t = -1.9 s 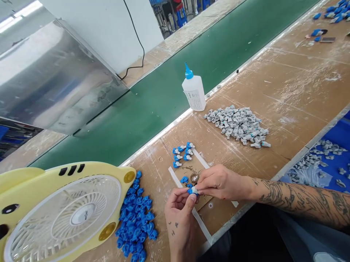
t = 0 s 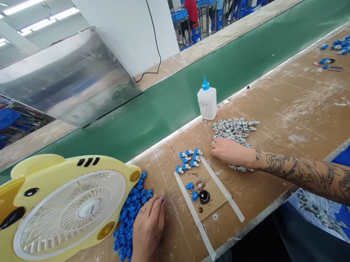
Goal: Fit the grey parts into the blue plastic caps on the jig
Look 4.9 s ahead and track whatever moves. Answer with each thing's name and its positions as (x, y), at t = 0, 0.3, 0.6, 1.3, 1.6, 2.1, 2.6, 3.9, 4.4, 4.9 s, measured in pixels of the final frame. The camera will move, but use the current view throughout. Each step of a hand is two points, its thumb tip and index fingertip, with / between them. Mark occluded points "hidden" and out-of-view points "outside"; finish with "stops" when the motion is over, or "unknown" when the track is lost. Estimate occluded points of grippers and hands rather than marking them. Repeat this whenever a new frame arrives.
blue plastic cap: (163, 198) (178, 196) (194, 200) (199, 200) (202, 199) (194, 197) (197, 195) hidden hidden hidden
small grey part: hidden (211, 157) (213, 181) (213, 184) (213, 184) (212, 188) (202, 195) hidden hidden hidden
blue plastic cap: hidden hidden hidden hidden hidden hidden hidden (158, 195) (164, 198) (203, 199)
small grey part: hidden hidden hidden hidden hidden hidden hidden (211, 171) (215, 182) (215, 182)
left hand: (161, 203)/(164, 198) (179, 198)/(178, 192) (197, 202)/(192, 195) (199, 202)/(197, 197) (201, 202)/(203, 197) (195, 199)/(188, 194) (202, 197)/(195, 192) (155, 199)/(161, 193) (164, 200)/(167, 196) (202, 202)/(205, 197)
right hand: (216, 152)/(217, 156) (213, 159)/(213, 160) (215, 180)/(210, 181) (216, 183)/(215, 186) (215, 183)/(214, 186) (215, 189)/(210, 188) (204, 197)/(201, 199) (214, 171)/(207, 174) (217, 181)/(211, 183) (217, 181)/(213, 182)

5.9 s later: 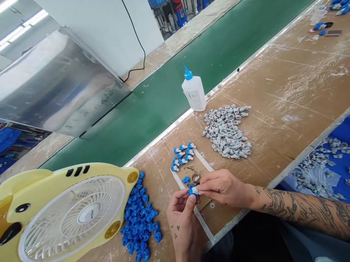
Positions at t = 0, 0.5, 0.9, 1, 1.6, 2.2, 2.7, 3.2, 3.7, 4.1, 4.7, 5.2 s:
blue plastic cap: (190, 191) (185, 186) (168, 172) (171, 169) (171, 169) (171, 169) (171, 169) (171, 169) (171, 169) (171, 169) (171, 169) hidden
small grey part: (195, 190) (189, 186) (172, 172) (174, 169) (174, 170) (174, 170) (174, 170) (174, 170) (174, 170) (174, 170) (174, 170) hidden
blue plastic cap: hidden hidden hidden hidden hidden (180, 202) (195, 193) (199, 190) (194, 192) (190, 189) (182, 181) (168, 162)
small grey part: hidden hidden hidden hidden hidden (200, 154) (211, 179) (211, 180) (199, 187) (194, 189) (187, 182) (172, 163)
left hand: (193, 193)/(188, 191) (187, 189)/(183, 185) (168, 173)/(168, 172) (170, 171)/(171, 168) (144, 194)/(150, 194) (178, 204)/(174, 195) (195, 196)/(196, 190) (196, 195)/(199, 187) (195, 192)/(189, 189) (193, 191)/(188, 187) (184, 184)/(180, 179) (164, 163)/(167, 160)
right hand: (199, 192)/(194, 193) (191, 191)/(188, 190) (205, 138)/(207, 138) (205, 137)/(206, 137) (200, 136)/(200, 137) (200, 154)/(197, 155) (212, 179)/(206, 180) (212, 182)/(208, 183) (200, 190)/(198, 191) (195, 191)/(194, 192) (195, 186)/(192, 182) (205, 129)/(202, 131)

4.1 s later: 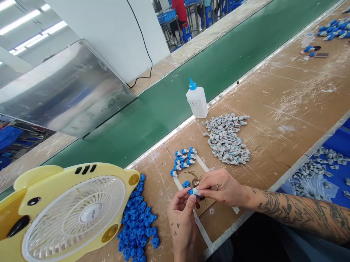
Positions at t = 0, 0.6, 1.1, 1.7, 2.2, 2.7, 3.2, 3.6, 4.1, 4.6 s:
blue plastic cap: (191, 191) (183, 184) (169, 165) (170, 165) (170, 165) (170, 165) (170, 165) (170, 165) (170, 165) hidden
small grey part: (195, 191) (188, 184) (173, 166) (173, 165) (173, 165) (173, 165) (173, 165) (173, 165) (173, 165) hidden
blue plastic cap: hidden hidden hidden hidden (160, 191) (192, 194) (197, 196) (193, 197) (190, 193) (163, 171)
small grey part: hidden hidden hidden (201, 151) (206, 174) (206, 181) (207, 182) (199, 190) (194, 193) (167, 171)
left hand: (194, 193)/(189, 190) (185, 187)/(182, 182) (165, 166)/(168, 163) (142, 183)/(149, 182) (157, 191)/(161, 185) (195, 200)/(192, 193) (199, 201)/(198, 193) (194, 197)/(189, 196) (193, 194)/(188, 192) (164, 172)/(165, 171)
right hand: (196, 193)/(195, 195) (196, 188)/(193, 185) (206, 135)/(203, 137) (204, 150)/(196, 154) (206, 174)/(200, 175) (207, 181)/(203, 181) (208, 182)/(206, 184) (202, 193)/(197, 193) (195, 193)/(193, 195) (207, 144)/(207, 149)

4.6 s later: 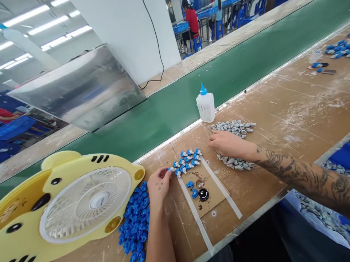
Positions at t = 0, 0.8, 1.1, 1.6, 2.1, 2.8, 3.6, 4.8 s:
blue plastic cap: hidden (152, 186) (164, 185) (168, 185) (179, 194) (180, 191) (197, 197) (199, 190)
small grey part: hidden (212, 172) (211, 179) (213, 182) (212, 185) (212, 185) (213, 185) (205, 188)
left hand: (170, 170)/(170, 169) (150, 187)/(156, 182) (156, 191)/(161, 187) (167, 187)/(171, 183) (175, 194)/(178, 189) (179, 192)/(182, 188) (197, 201)/(198, 193) (201, 193)/(193, 189)
right hand: (214, 147)/(213, 152) (212, 172)/(207, 175) (211, 181)/(207, 184) (212, 184)/(208, 186) (211, 185)/(206, 185) (212, 186)/(207, 186) (214, 185)/(211, 186) (207, 190)/(203, 191)

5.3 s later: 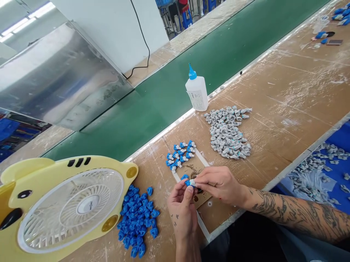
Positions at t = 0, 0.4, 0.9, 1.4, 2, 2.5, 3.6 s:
pile of blue caps: (137, 219) (137, 219) (137, 219) (125, 229) (149, 210) (161, 210) (160, 214)
blue plastic cap: (188, 183) (188, 184) (164, 174) hidden hidden hidden hidden
small grey part: (192, 182) (192, 184) (169, 174) hidden hidden hidden hidden
left hand: (191, 185)/(186, 181) (190, 187)/(187, 182) (166, 173)/(164, 170) (146, 193)/(147, 188) (151, 213)/(136, 205) (152, 207)/(137, 197) (141, 202)/(135, 195)
right hand: (195, 184)/(191, 187) (193, 186)/(191, 188) (204, 172)/(201, 175) (210, 162)/(208, 165) (136, 216)/(127, 205) (135, 204)/(137, 200) (136, 200)/(137, 199)

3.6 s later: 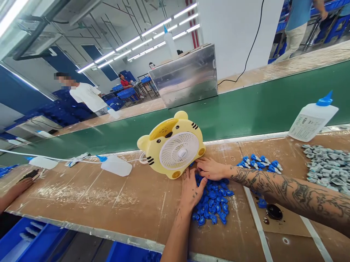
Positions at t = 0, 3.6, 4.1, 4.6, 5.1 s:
pile of blue caps: (212, 199) (224, 183) stops
blue plastic cap: hidden (235, 211) (270, 200) (271, 206) (273, 207)
left hand: (203, 177)/(198, 169) (248, 212)/(234, 205) (274, 200)/(263, 196) (272, 211)/(273, 204) (275, 211)/(274, 203)
right hand: (199, 173)/(199, 174) (299, 195)/(291, 196) (293, 197)/(285, 197) (294, 199)/(287, 197) (296, 199)/(289, 197)

